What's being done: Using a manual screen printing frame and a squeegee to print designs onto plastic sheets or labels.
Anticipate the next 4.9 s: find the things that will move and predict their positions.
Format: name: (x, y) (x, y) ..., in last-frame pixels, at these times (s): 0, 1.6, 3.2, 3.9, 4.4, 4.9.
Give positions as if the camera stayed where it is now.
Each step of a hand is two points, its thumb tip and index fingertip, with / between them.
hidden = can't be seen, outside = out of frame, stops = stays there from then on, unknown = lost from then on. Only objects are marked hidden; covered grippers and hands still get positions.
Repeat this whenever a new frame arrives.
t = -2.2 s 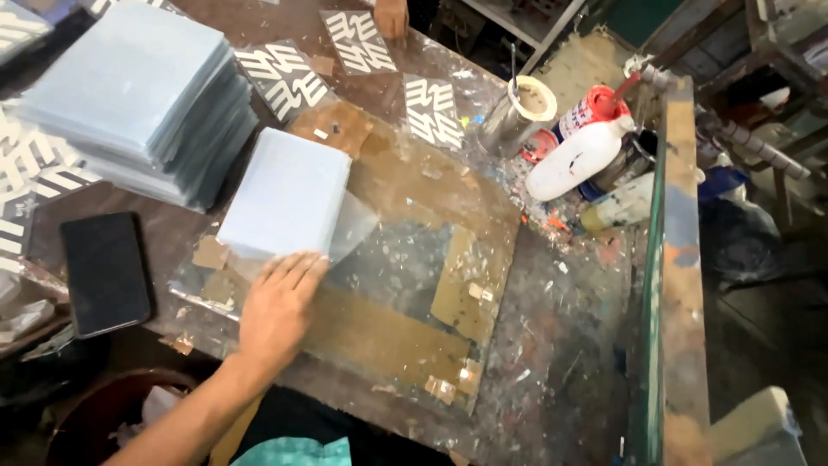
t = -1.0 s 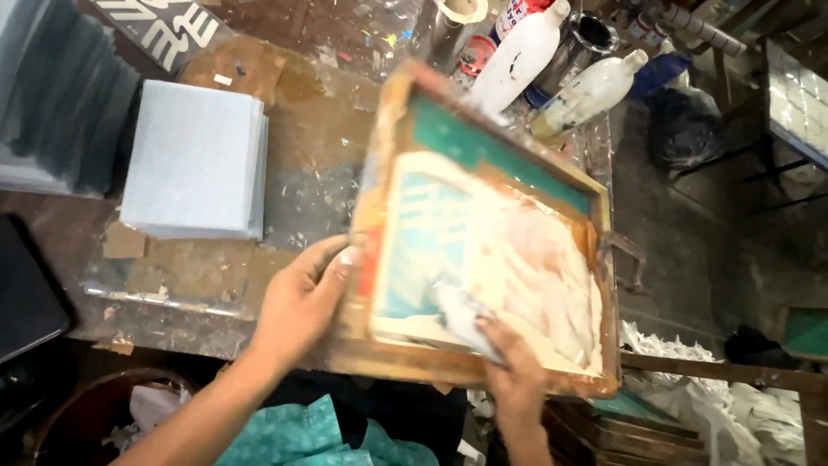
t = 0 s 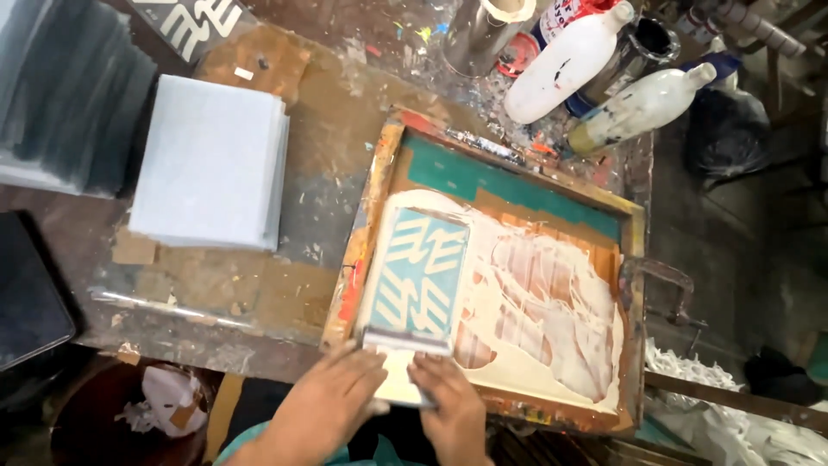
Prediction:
wooden screen printing frame: (492, 274) hidden (513, 220) (473, 256) stops
small squeegee: (406, 360) hidden hidden (526, 315) (556, 327) (517, 298)
left hand: (373, 398)/(381, 361) (310, 208)/(264, 148) (434, 282)/(423, 263) (339, 270)/(335, 244) (336, 275)/(330, 251) (335, 279)/(319, 252)

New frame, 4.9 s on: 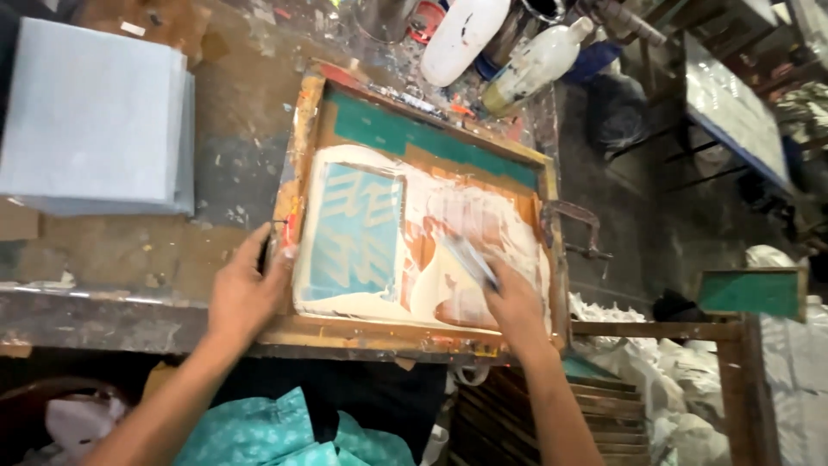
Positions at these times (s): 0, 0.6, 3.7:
wooden screen printing frame: (420, 223) (435, 237) (506, 188)
small squeegee: (468, 259) (379, 200) (554, 300)
left hand: (288, 248)/(267, 225) (357, 223)/(355, 193) (406, 286)/(400, 222)
right hand: (486, 290)/(488, 268) (402, 238)/(394, 212) (519, 378)/(527, 346)

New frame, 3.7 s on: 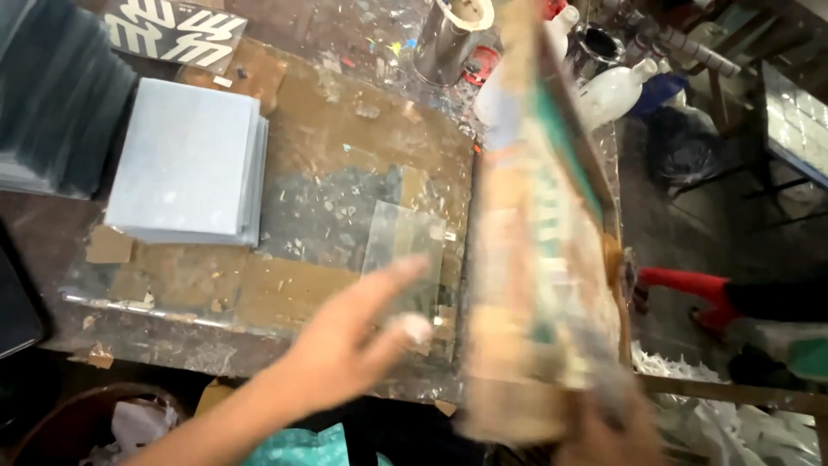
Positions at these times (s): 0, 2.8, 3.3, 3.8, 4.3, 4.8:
wooden screen printing frame: (543, 233) hidden hidden (523, 238) (471, 275) (469, 268)
small squeegee: (598, 362) hidden hidden (567, 373) (404, 311) (394, 337)
clear plastic sheet: hidden (223, 210) (414, 224) (397, 252) hidden hidden
left hand: (429, 343)/(427, 271) (228, 284)/(240, 236) (457, 329)/(446, 267) (416, 343)/(415, 271) (358, 279)/(352, 253) (354, 377)/(366, 346)

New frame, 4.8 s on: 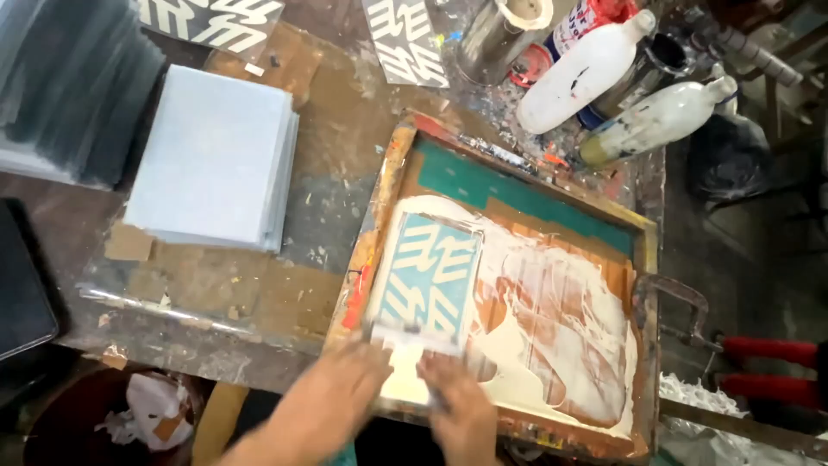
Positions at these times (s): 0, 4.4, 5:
clear plastic sheet: hidden (360, 177) (443, 270)
left hand: (369, 396)/(385, 364) (314, 192)/(313, 165) (470, 407)/(467, 333)

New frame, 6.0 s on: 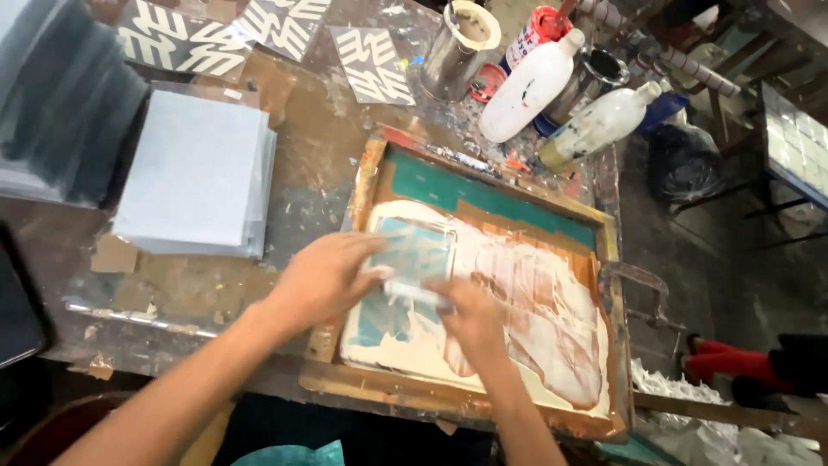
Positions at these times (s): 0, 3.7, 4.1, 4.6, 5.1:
wooden screen printing frame: (476, 285) hidden (630, 227) (626, 222) (590, 225)
small squeegee: (414, 278) hidden (725, 344) (735, 354) (689, 329)
clear plastic sheet: hidden (417, 233) (413, 255) (421, 224) (423, 272)
left hand: (385, 277)/(382, 246) (434, 307)/(418, 254) (442, 386)/(442, 317) (459, 320)/(453, 263) (436, 368)/(436, 307)

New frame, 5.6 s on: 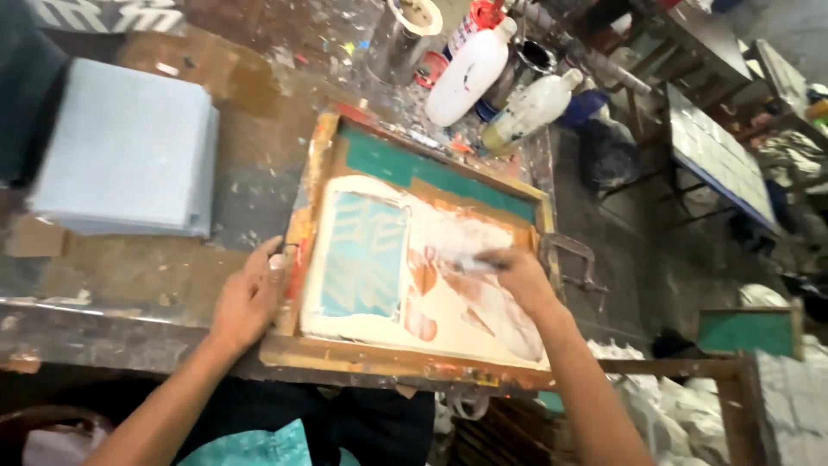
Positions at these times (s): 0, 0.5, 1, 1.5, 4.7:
small squeegee: (468, 261) (520, 310) (458, 269) (380, 265) hidden
left hand: (275, 258)/(275, 240) (289, 262)/(276, 238) (283, 263)/(265, 243) (342, 244)/(333, 213) (399, 318)/(393, 267)
right hand: (497, 274)/(484, 257) (520, 343)/(526, 315) (482, 301)/(476, 279) (416, 293)/(405, 266) unknown

